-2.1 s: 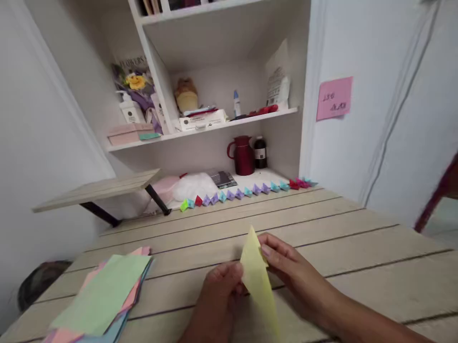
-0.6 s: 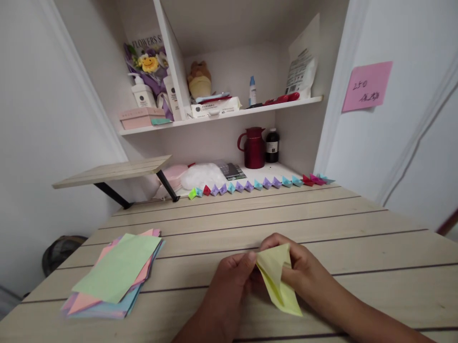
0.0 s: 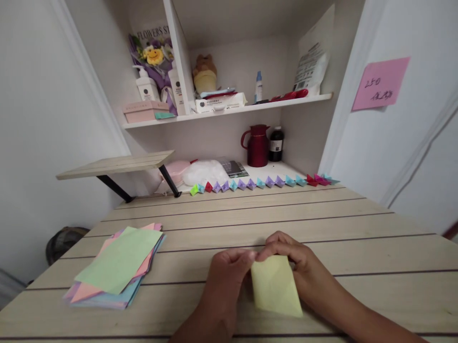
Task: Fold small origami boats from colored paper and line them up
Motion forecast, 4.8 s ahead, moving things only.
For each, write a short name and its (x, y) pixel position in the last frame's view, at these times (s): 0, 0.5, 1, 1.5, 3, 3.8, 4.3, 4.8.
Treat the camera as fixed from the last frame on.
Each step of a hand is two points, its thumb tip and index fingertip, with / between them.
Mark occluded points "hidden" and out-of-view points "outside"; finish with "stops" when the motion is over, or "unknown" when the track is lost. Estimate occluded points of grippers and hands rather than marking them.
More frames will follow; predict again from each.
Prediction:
yellow origami paper: (275, 285) (265, 285) (265, 263) (253, 260) (257, 266) (263, 274) (264, 265) (264, 262)
left hand: (257, 248)/(259, 266) (254, 249)/(255, 256) (258, 250)/(254, 260) (248, 242)/(257, 251) (252, 247)/(261, 260) (259, 248)/(265, 267) (247, 238)/(269, 256) (263, 252)/(268, 264)
right hand: (264, 266)/(259, 265) (266, 253)/(260, 253) (267, 246)/(275, 262) (268, 257)/(255, 249) (268, 269)/(254, 258) (262, 257)/(263, 268) (265, 251)/(272, 254) (270, 243)/(268, 231)

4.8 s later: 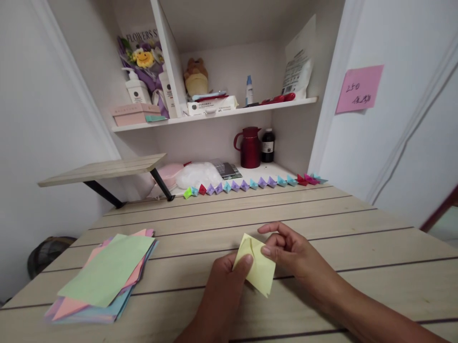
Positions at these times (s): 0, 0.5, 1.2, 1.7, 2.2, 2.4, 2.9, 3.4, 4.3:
yellow origami paper: (256, 265) (253, 265) (257, 253) (275, 275) (274, 252) (267, 271) (253, 269) (255, 274) (259, 257)
left hand: (256, 255)/(261, 266) (255, 255)/(247, 261) (248, 251)/(245, 258) (237, 242)/(274, 267) (230, 240)/(263, 298) (226, 235)/(268, 259) (243, 248)/(253, 252) (250, 254)/(259, 268) (259, 256)/(269, 266)
right hand: (262, 245)/(260, 233) (253, 259)/(250, 237) (254, 266)/(249, 245) (287, 261)/(272, 266) (291, 243)/(281, 251) (288, 259)/(275, 269) (273, 261)/(254, 262) (268, 269)/(256, 280) (259, 259)/(269, 256)

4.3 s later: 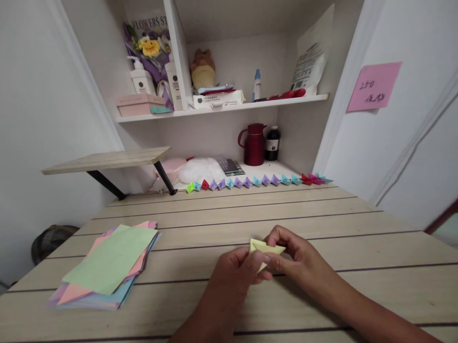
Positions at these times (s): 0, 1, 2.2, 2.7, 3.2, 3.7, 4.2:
yellow origami paper: (263, 252) (245, 245) (254, 256) (260, 266) (256, 252) (266, 261) (265, 260)
left hand: (264, 252)/(273, 262) (245, 243)/(244, 253) (257, 248)/(255, 255) (262, 254)/(262, 261) (254, 246)/(262, 259) (258, 253)/(265, 253) (254, 248)/(264, 247)
right hand: (264, 255)/(274, 253) (266, 258)/(255, 224) (262, 252)/(257, 233) (263, 244)/(272, 264) (252, 279)/(263, 295) (272, 239)/(264, 244) (268, 247)/(260, 244)

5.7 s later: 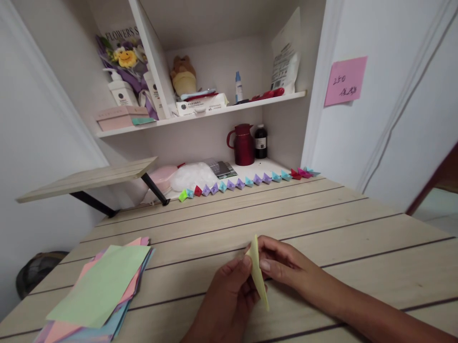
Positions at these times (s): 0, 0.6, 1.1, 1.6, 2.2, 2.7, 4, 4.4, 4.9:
yellow origami paper: (257, 271) (259, 273) (260, 276) (259, 276) (257, 276) (255, 271) (257, 274) (255, 277) (259, 280)
left hand: (251, 258)/(261, 259) (253, 258)/(263, 263) (257, 260)/(266, 266) (253, 257)/(266, 269) (255, 257)/(266, 269) (248, 252)/(263, 277) (250, 255)/(263, 261) stops
right hand: (259, 264)/(253, 265) (260, 265)/(248, 258) (262, 269)/(248, 262) (265, 289)/(246, 256) (262, 289)/(244, 258) (262, 296)/(243, 246) (259, 293)/(241, 254) (261, 277)/(243, 256) (268, 284)/(246, 252)

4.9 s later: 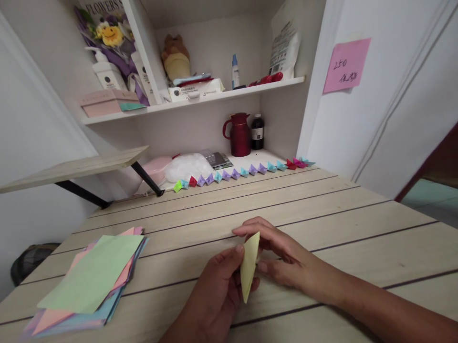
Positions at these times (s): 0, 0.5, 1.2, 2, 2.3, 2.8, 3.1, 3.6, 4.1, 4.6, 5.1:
yellow origami paper: (249, 265) (248, 265) (249, 267) (250, 267) (248, 265) (251, 259) (250, 265) (241, 254) (247, 252) (248, 259) (251, 266)
left hand: (246, 245)/(256, 250) (246, 244)/(258, 251) (246, 244)/(258, 249) (245, 245)/(256, 247) (245, 241)/(257, 244) (243, 242)/(256, 246) (241, 243)/(252, 248) (229, 238)/(234, 235) (219, 231)/(239, 229) (246, 248)/(244, 240) (242, 249)/(245, 239)
right hand: (258, 268)/(237, 238) (260, 285)/(233, 233) (261, 290)/(232, 234) (263, 276)/(230, 252) (259, 274)/(230, 245) (251, 257)/(235, 240) (261, 257)/(251, 260) (252, 248)/(252, 243) (248, 242)/(256, 246) (252, 248)/(246, 236) (259, 255)/(251, 261)

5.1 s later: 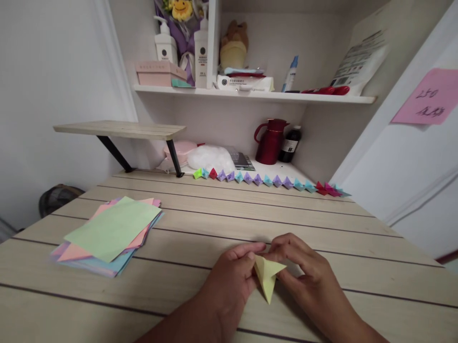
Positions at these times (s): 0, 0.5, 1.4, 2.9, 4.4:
yellow origami paper: (268, 274) (263, 274) (267, 284) (264, 267) (265, 291)
left hand: (263, 255)/(264, 245) (216, 221)/(217, 216) (247, 277)/(249, 263) (222, 249)/(232, 219) (246, 290)/(259, 248)
right hand: (279, 266)/(270, 269) (273, 268)/(262, 269) (282, 286)/(257, 262) (280, 264)/(280, 264) (279, 282)/(269, 284)

